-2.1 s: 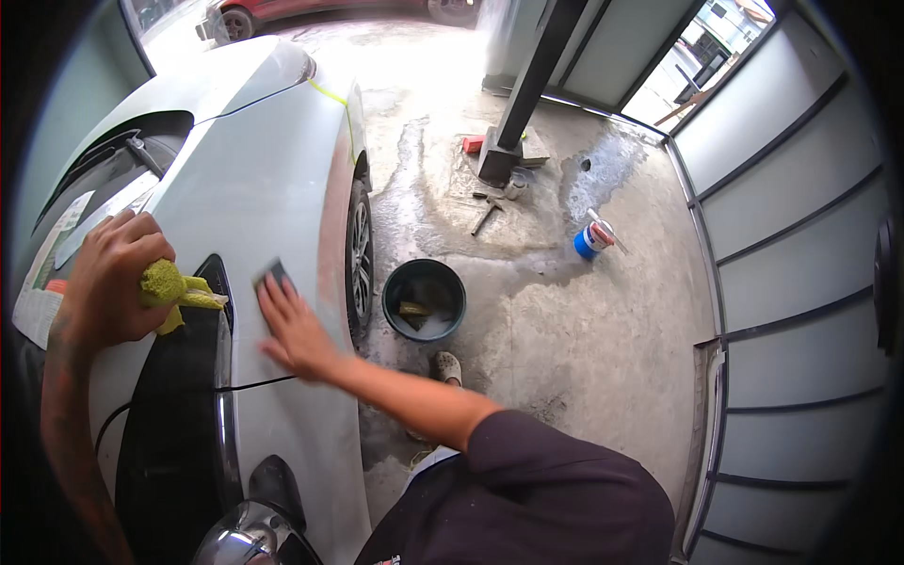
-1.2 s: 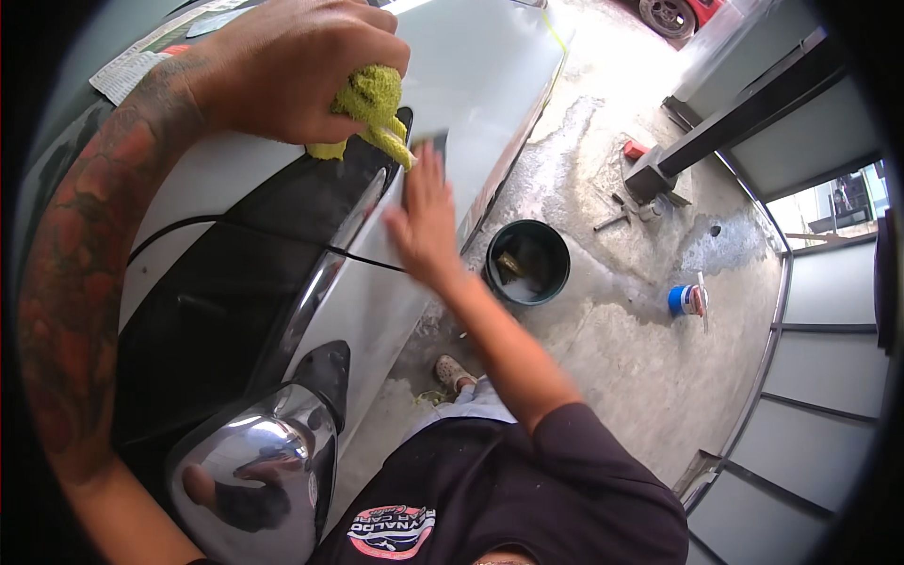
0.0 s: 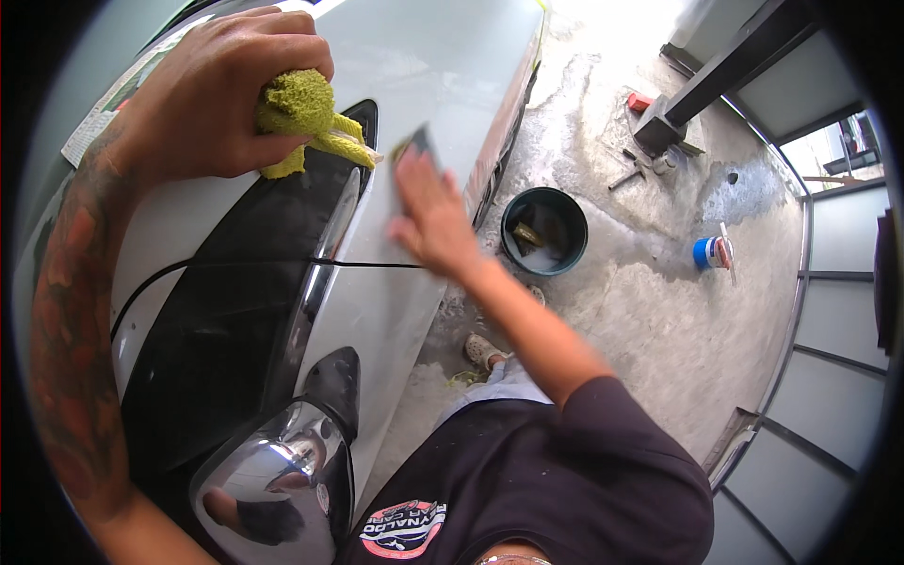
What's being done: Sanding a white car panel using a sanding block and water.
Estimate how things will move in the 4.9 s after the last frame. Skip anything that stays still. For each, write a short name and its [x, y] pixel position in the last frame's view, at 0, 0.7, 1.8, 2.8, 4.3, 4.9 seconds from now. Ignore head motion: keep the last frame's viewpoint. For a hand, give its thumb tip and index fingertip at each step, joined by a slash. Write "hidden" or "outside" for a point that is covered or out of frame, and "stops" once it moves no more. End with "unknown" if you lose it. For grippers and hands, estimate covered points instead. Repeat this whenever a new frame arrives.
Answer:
yellow-green cloth: [301, 113] [314, 103] [282, 108] [307, 98] [302, 93] [286, 105]
sanding block with dark gray sandpaper: [412, 151] [479, 116] [439, 175] [393, 216] [382, 223] [412, 165]
left hand: [317, 116]/[350, 68] [295, 119]/[326, 72] [279, 116]/[314, 68] [320, 136]/[338, 78] [284, 105]/[330, 59] [267, 116]/[313, 68]
right hand: [408, 210]/[430, 149] [422, 159]/[463, 113] [396, 235]/[436, 178] [393, 293]/[373, 244] [347, 303]/[363, 233] [361, 234]/[389, 171]

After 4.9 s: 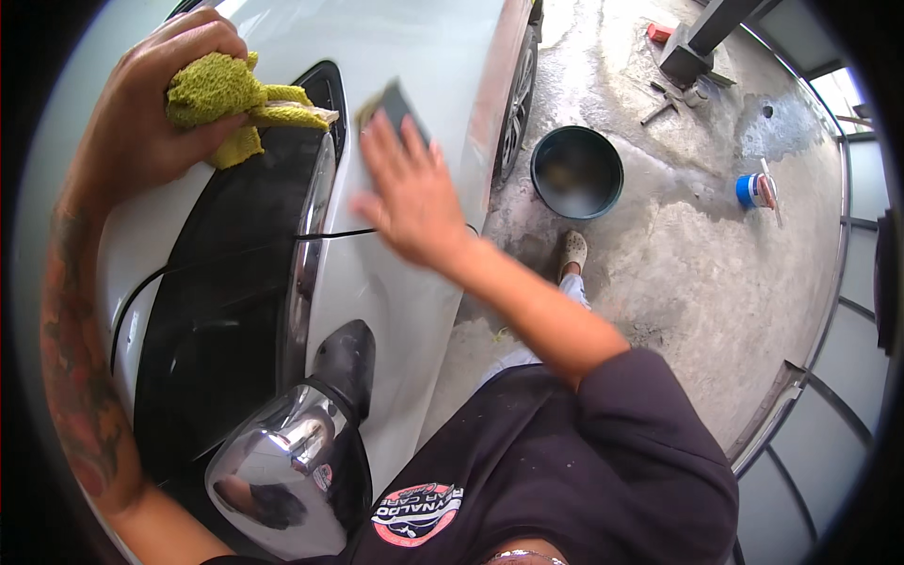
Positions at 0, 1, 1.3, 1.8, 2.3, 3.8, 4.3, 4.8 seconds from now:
yellow-green cloth: [225, 99] [224, 99] [216, 106] [221, 103] [205, 97] [201, 90] [193, 93] [204, 90]
sanding block with dark gray sandpaper: [391, 120] [405, 131] [423, 123] [445, 125] [457, 201] [430, 196] [462, 203] [459, 187]
left hand: [213, 115]/[236, 56] [219, 112]/[230, 60] [215, 120]/[223, 67] [216, 118]/[227, 64] [196, 111]/[216, 59] [193, 99]/[214, 51] [180, 101]/[207, 54] [198, 95]/[224, 45]
right hand: [351, 204]/[369, 132] [367, 208]/[383, 137] [379, 193]/[405, 126] [408, 190]/[427, 130] [451, 256]/[431, 216] [427, 257]/[403, 215] [446, 261]/[431, 217] [429, 246]/[441, 194]

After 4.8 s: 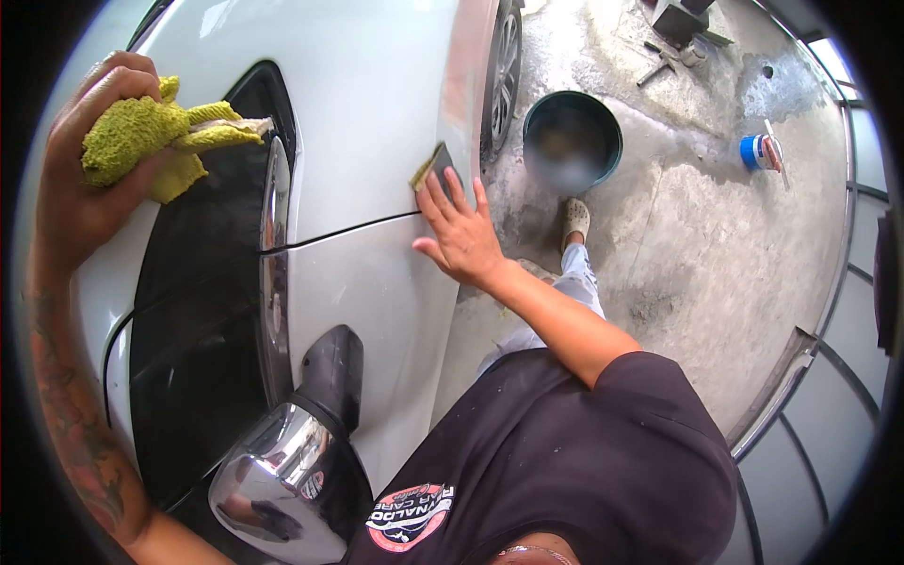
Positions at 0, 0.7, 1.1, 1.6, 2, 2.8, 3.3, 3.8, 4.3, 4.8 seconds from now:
yellow-green cloth: [144, 136] [202, 114] [206, 112] [201, 107] [215, 113] [192, 143] [212, 122] [198, 111] [194, 138] [185, 154]
sanding block with dark gray sandpaper: [435, 172] [434, 52] [419, 31] [396, 28] outside [428, 117] [490, 52] [393, 128] [362, 232] [358, 176]
left hand: [142, 141]/[151, 89] [201, 136]/[183, 89] [202, 132]/[188, 88] [193, 121]/[181, 84] [203, 137]/[191, 90] [193, 150]/[173, 113] [198, 159]/[185, 104] [198, 140]/[185, 99] [180, 188]/[173, 151] [164, 192]/[162, 163]
right hand: [410, 238]/[416, 182] [382, 105]/[414, 48] [373, 89]/[397, 32] [354, 86]/[377, 26] [370, 42]/outside [405, 176]/[414, 114] [483, 49]/[501, 15] [401, 152]/[373, 101] [395, 228]/[341, 204] [399, 177]/[330, 161]

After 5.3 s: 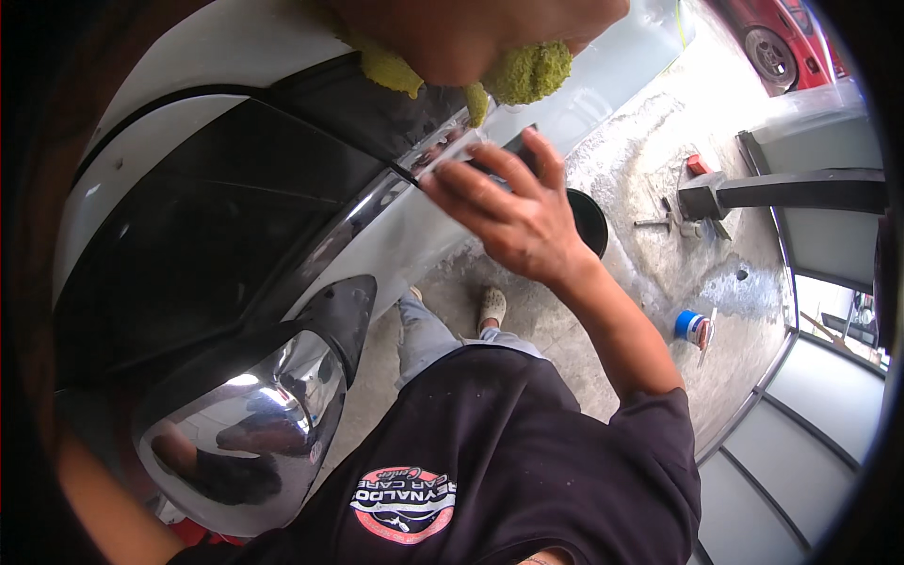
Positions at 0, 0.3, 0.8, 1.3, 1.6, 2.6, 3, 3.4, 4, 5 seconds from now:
yellow-green cloth: [517, 73] [519, 69] [517, 72] hidden hidden hidden hidden hidden [535, 59] [499, 47]
sanding block with dark gray sandpaper: [500, 160] [500, 153] [499, 156] [494, 169] [494, 169] [535, 133] [501, 160] [491, 164] [551, 124] [481, 146]
left hand: [483, 39]/[477, 25] [460, 27]/[477, 9] [464, 36]/[471, 17] unknown
right hand: [472, 199]/[428, 178] [462, 201]/[429, 178] [464, 198]/[427, 174] [458, 203]/[421, 186] [461, 202]/[424, 183] [497, 154]/[467, 137] [462, 185]/[433, 174] [467, 184]/[438, 168] [520, 142]/[490, 121] [480, 109]/[483, 122]

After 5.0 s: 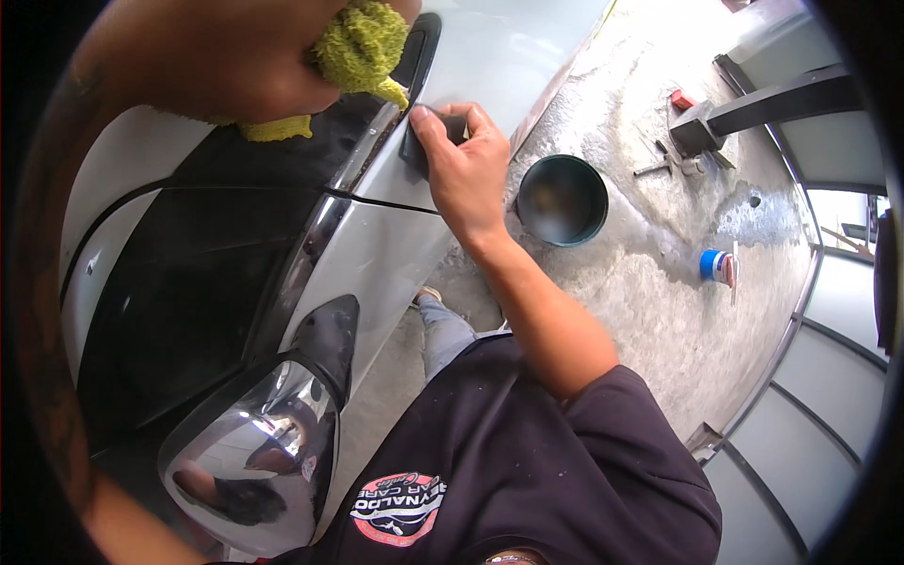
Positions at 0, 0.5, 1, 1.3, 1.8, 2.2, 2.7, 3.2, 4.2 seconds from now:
sanding block with dark gray sandpaper: [431, 140] [431, 134] [432, 136] [428, 142] [442, 128] [435, 131] [441, 105] [453, 107] [442, 127]
left hand: [343, 91]/[332, 59] [335, 88]/[347, 62] [335, 90]/[353, 65] [337, 84]/[355, 66] [341, 80]/[357, 61] [334, 88]/[353, 65] [328, 83]/[353, 62] [332, 92]/[354, 65] [341, 85]/[361, 60]
right hand: [417, 105]/[428, 115] [421, 97]/[430, 105] [421, 100]/[426, 111] [422, 101]/[425, 112] [431, 90]/[439, 98] [426, 93]/[433, 99] [448, 48]/[449, 57] [443, 47]/[453, 48] [431, 81]/[436, 89]

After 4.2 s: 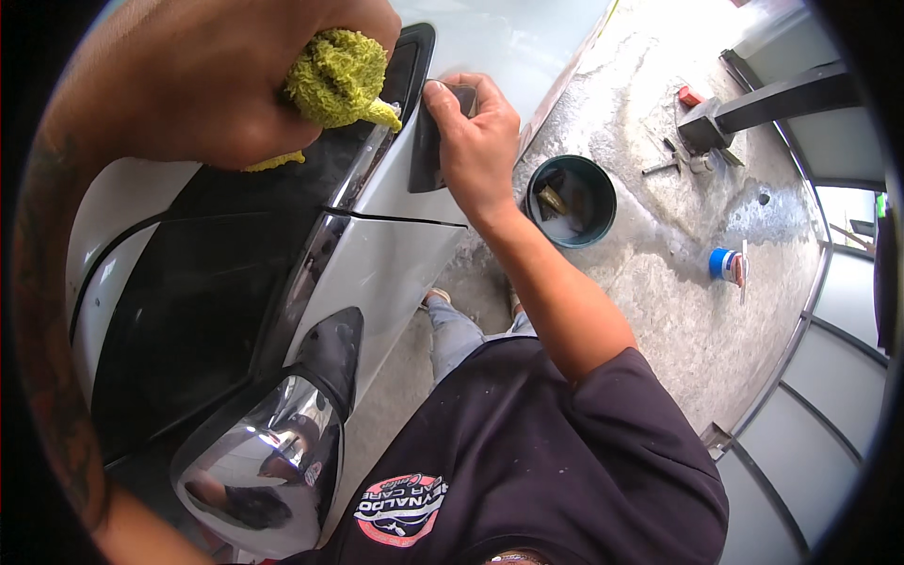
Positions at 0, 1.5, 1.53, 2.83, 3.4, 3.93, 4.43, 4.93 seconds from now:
yellow-green cloth: [339, 81] [341, 83] [341, 84] [337, 87] [322, 98] [333, 88] [319, 94] [333, 83]
sanding block with dark gray sandpaper: [436, 138] [408, 234] [408, 234] [419, 154] [430, 108] [455, 71] [455, 22] [473, 34]
left hand: [319, 118]/[338, 90] [334, 122]/[324, 92] [334, 122]/[323, 93] [321, 129]/[336, 99] [313, 130]/[334, 100] [318, 127]/[345, 94] [293, 135]/[312, 101] [312, 123]/[338, 91]
right hand: [422, 92]/[428, 99] [391, 162]/[397, 165] [386, 173]/[393, 174] [427, 86]/[428, 93] [434, 51]/[436, 56] [433, 19]/[445, 16] [424, 23]/[436, 13] [443, 25]/[452, 16]

